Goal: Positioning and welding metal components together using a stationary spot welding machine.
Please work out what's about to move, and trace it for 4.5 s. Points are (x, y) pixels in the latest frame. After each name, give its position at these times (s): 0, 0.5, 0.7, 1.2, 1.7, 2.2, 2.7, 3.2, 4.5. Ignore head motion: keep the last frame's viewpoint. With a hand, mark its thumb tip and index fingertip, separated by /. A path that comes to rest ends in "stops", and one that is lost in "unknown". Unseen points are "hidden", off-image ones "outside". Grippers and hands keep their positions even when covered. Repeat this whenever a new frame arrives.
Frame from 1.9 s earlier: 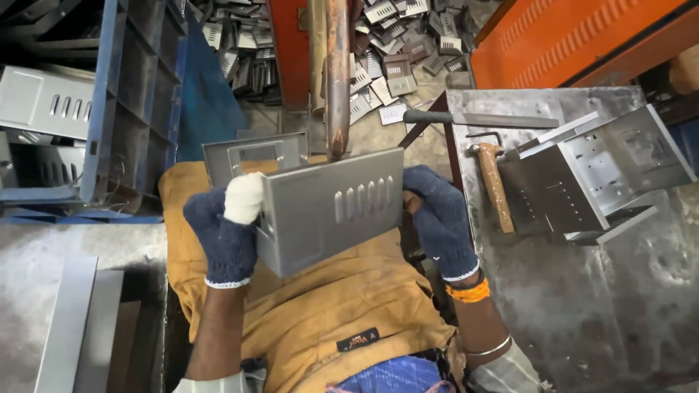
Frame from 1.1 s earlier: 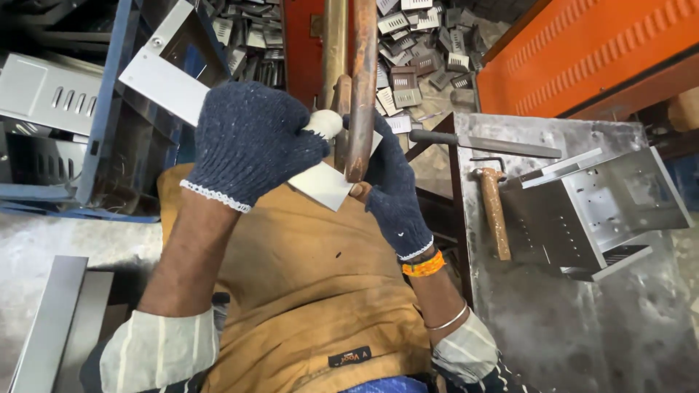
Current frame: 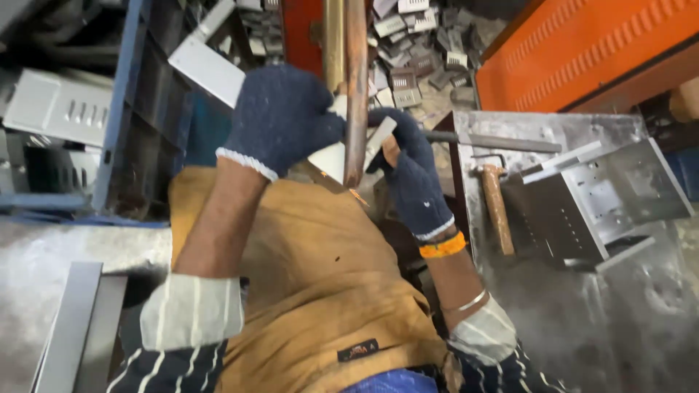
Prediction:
grey sheet-metal enclosure with louvered end: (278, 109) (323, 206) (414, 246) (628, 181) (614, 199) stops
bent perforated sheet-metal chassis: (71, 325) (71, 325) (71, 325) (71, 325) (71, 325) (63, 328) (92, 295) (276, 193) (406, 168)
small louvered metal panel: hidden hidden hidden hidden hidden outside outside (15, 119) (324, 215)
left hand: (347, 126)/(316, 119) (375, 205)/(353, 207) (490, 282)/(467, 267) (507, 288)/(538, 262) (378, 229)/(378, 215) (83, 352)/(25, 355) (86, 331)/(35, 286) (30, 125)/(3, 125) (286, 190)/(328, 191)
right hand: (389, 140)/(378, 118) (424, 175)/(398, 174) (533, 185)/(494, 205) outside (443, 197)/(444, 195) (225, 304)/(231, 298) (172, 299)/(150, 267) (323, 255)/(347, 239) (390, 221)/(414, 183)

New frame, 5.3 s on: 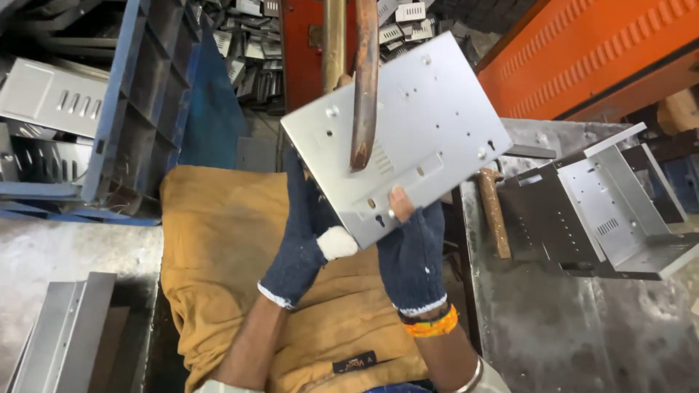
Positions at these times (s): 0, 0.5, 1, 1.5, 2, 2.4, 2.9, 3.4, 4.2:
bent perforated sheet-metal chassis: (395, 136) (396, 86) (393, 76) (407, 88) (403, 117) (411, 105) (409, 100) (407, 86) (387, 83)
small louvered metal panel: (315, 186) (314, 128) (314, 116) (320, 132) (369, 210) (387, 200) (392, 198) hidden hidden
left hand: (352, 230)/(290, 146) (360, 208)/(294, 101) (355, 196)/(293, 88) (329, 148)/(303, 101) (315, 177)/(320, 133) (330, 173)/(340, 158) (322, 171)/(334, 160) (329, 177)/(337, 156) (315, 207)/(315, 147)
right hand: (399, 196)/(405, 165) (396, 150)/(397, 128) (390, 140)/(393, 124) (399, 150)/(404, 126) (447, 156)/(429, 132) (452, 141)/(443, 116) (444, 133)/(442, 100) (450, 115)/(434, 87) (432, 104)/(417, 78)

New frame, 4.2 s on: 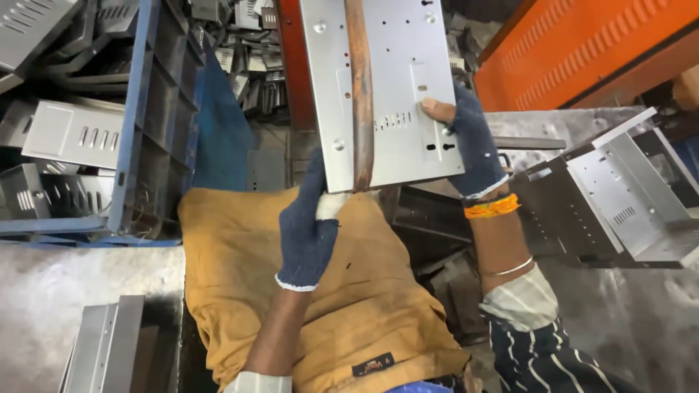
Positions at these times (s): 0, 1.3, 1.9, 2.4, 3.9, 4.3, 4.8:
bent perforated sheet-metal chassis: (382, 87) (345, 95) (373, 195) (422, 135) (377, 219) (285, 216) (275, 127)
small louvered metal panel: hidden hidden (338, 203) (342, 160) (319, 241) (226, 167) (243, 65)
left hand: (323, 212)/(318, 153) (281, 196)/(273, 163) (312, 158)/(281, 131) (360, 190)/(325, 108) (253, 216)/(278, 191) (323, 202)/(310, 184) (320, 138)/(301, 130)
right hand: (431, 102)/(414, 77) (385, 121)/(381, 94) (406, 149)/(413, 131) (389, 124)/(418, 151) (396, 190)/(408, 212) (412, 190)/(407, 160) (354, 185)/(372, 116)

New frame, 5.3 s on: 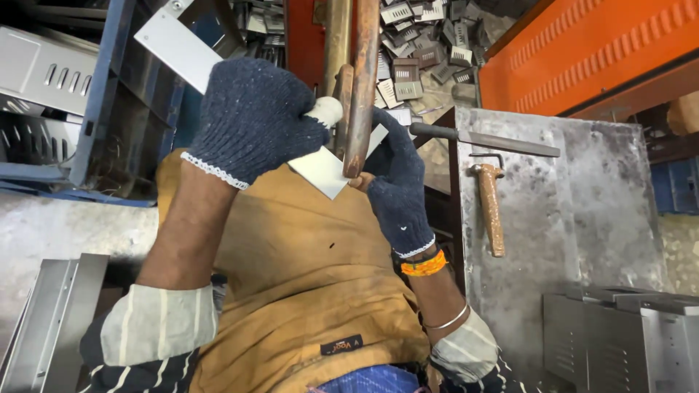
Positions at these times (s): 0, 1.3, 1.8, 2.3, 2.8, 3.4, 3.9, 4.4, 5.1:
bent perforated sheet-metal chassis: (257, 109) (255, 199) (470, 239) (575, 219) (564, 229) stops
small louvered metal panel: (208, 22) (194, 140) (427, 185) (520, 203) (511, 226) stops
bent perforated sheet-metal chassis: (66, 322) (66, 322) (66, 322) (66, 322) (66, 322) (70, 314) (240, 97) (209, 89) (485, 137)
small louvered metal panel: hidden hidden hidden hidden outside outside outside outside (251, 220)
left hand: (321, 125)/(300, 112) (322, 194)/(303, 193) (486, 311)/(513, 266) (410, 259)/(420, 232) (154, 267)/(112, 242) (28, 376)/outside outside outside (224, 172)/(269, 187)
right hand: (351, 180)/(370, 115) (370, 229)/(387, 147) (576, 204)/(539, 225) (519, 202)/(536, 200) (229, 270)/(226, 255) (50, 338)/outside (234, 213)/(256, 187) (213, 206)/(233, 174) (506, 171)/(490, 118)

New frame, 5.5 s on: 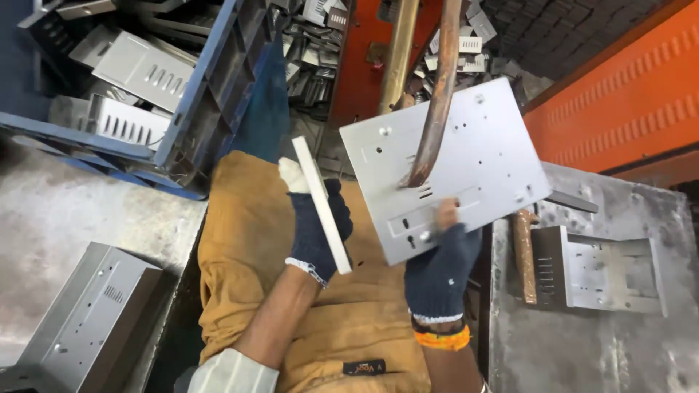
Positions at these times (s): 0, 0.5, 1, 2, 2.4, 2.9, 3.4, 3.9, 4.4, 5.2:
bent perforated sheet-metal chassis: (446, 169) (449, 166) (452, 148) (469, 101) (464, 106) (473, 102) (446, 138) (441, 144) (462, 146) (485, 126)
small louvered metal panel: (322, 205) (361, 190) (360, 185) (386, 125) (379, 124) (379, 122) (388, 177) (396, 232) (412, 225) (439, 212)
left hand: (282, 165)/(332, 189) (330, 143)/(368, 151) (351, 155)/(373, 148) (412, 202)/(367, 88) (404, 197)/(364, 89) (397, 192)/(362, 87) (321, 133)/(317, 101) (303, 133)/(316, 100) (277, 121)/(300, 95) (392, 171)/(405, 155)
right hand: (453, 207)/(464, 180) (445, 216)/(457, 185) (462, 202)/(474, 169) (468, 148)/(472, 126) (464, 150)/(470, 127) (459, 152)/(465, 127) (465, 196)/(463, 159) (479, 175)/(465, 152) (491, 180)/(481, 148) (519, 150)/(505, 132)

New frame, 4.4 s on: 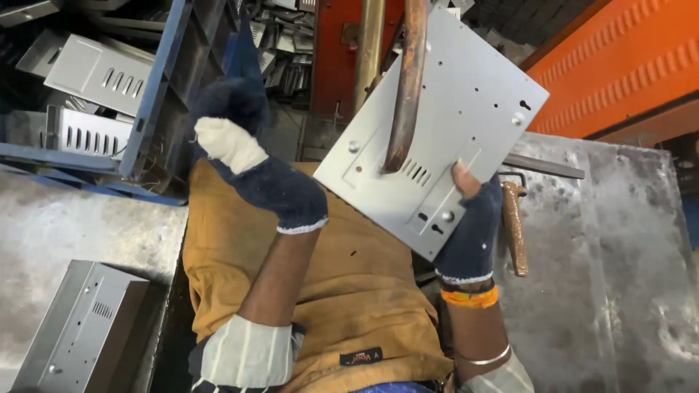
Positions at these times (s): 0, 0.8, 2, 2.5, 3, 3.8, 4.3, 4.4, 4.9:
bent perforated sheet-metal chassis: (431, 133) (454, 110) (442, 89) (422, 72) (426, 79) (409, 89) (389, 184) (389, 183) (389, 189)
small louvered metal panel: (390, 218) (416, 202) hidden hidden hidden hidden (347, 195) stops
wooden-handled hammer: (514, 226) (514, 226) (514, 226) (514, 226) (514, 226) (514, 226) (521, 219) (518, 213) (456, 214)
left hand: (234, 126)/(256, 96) (362, 166)/(375, 148) (376, 184)/(379, 148) (380, 192)/(381, 151) (364, 178)/(353, 133) (342, 172)/(332, 136) (360, 158)/(334, 161) (364, 157)/(340, 156) (360, 146)/(339, 160)
right hand: (461, 167)/(451, 134) (489, 133)/(476, 114) (484, 91)/(463, 81) (466, 69)/(449, 52) (468, 82)/(453, 72) (453, 105)/(436, 98) (510, 206)/(527, 204) (506, 212)/(523, 213) (444, 223)/(455, 206)

